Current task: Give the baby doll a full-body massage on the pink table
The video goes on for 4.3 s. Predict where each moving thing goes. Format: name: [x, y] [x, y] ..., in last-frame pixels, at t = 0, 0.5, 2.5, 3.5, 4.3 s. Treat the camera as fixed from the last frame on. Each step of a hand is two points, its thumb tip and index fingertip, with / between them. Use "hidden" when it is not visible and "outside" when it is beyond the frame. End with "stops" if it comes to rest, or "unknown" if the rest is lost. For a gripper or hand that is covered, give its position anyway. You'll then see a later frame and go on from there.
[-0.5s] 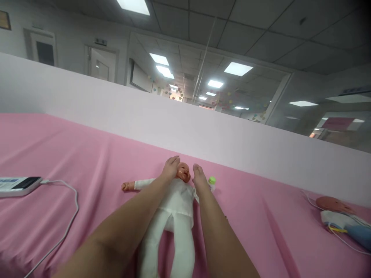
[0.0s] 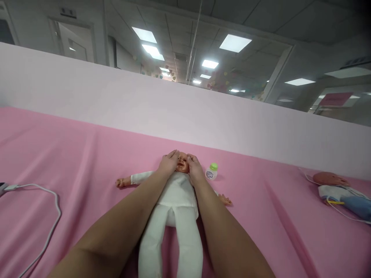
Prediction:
baby doll in white outfit: [175, 197] [175, 202] [180, 206] [172, 201] [173, 202]

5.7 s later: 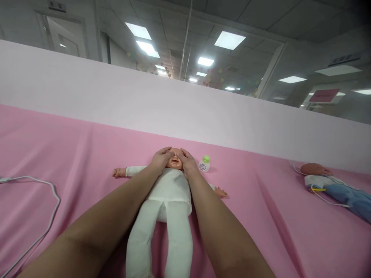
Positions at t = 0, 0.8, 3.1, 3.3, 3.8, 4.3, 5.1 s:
left hand: [175, 153]/[172, 148] [175, 153]/[172, 149] [169, 152]/[169, 150] [168, 151]/[170, 150] [174, 157]/[171, 152] [167, 151]/[171, 151] [168, 152]/[171, 151]

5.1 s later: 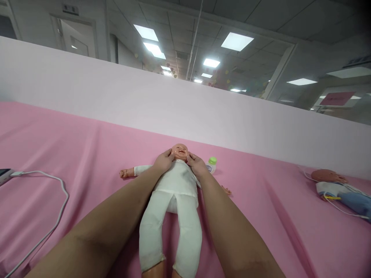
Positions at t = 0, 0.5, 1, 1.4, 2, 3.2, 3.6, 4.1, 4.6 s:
left hand: [175, 152]/[177, 151] [181, 157]/[177, 152] [175, 152]/[177, 151] [178, 153]/[176, 151] [176, 155]/[176, 151] unknown

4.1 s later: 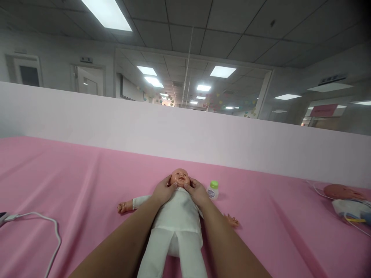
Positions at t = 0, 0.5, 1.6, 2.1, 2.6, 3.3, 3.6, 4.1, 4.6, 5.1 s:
left hand: [177, 182]/[176, 176] [177, 180]/[177, 176] [176, 177]/[176, 171] [215, 171]/[214, 180] [207, 173]/[210, 183] [158, 183]/[178, 184] [151, 181]/[172, 183] [147, 179]/[168, 181] [157, 183]/[179, 185] [163, 183]/[184, 185]
right hand: [184, 184]/[184, 177] [184, 183]/[184, 177] [195, 182]/[192, 179] [217, 201]/[219, 179] [213, 197]/[216, 178] [148, 242]/[158, 199] [148, 273]/[155, 211] [153, 263]/[159, 207] [159, 246]/[167, 197] [157, 242]/[165, 193]

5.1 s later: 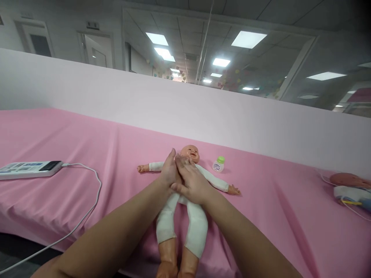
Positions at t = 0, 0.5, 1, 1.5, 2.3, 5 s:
left hand: [174, 149]/[192, 154] [183, 184]/[183, 170] [189, 197]/[193, 179] [187, 170]/[184, 163] [179, 169]/[177, 160] unknown
right hand: [169, 187]/[176, 157] [186, 204]/[180, 180] [196, 180]/[199, 167] [195, 180]/[198, 167] [193, 175]/[193, 164] [192, 184]/[185, 175]

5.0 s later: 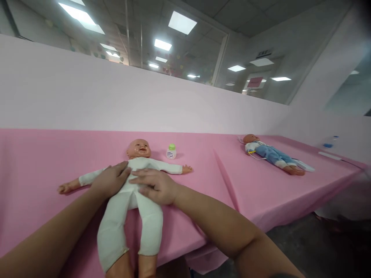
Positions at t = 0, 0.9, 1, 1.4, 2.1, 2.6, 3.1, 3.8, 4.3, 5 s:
right hand: [137, 190]/[128, 182] [172, 176]/[174, 170] [180, 176]/[183, 171] [180, 170]/[184, 166] [186, 160]/[185, 159] [179, 163]/[182, 165] [180, 163]/[183, 162] [181, 161]/[183, 164] [181, 161]/[185, 164] [182, 165]/[184, 163]

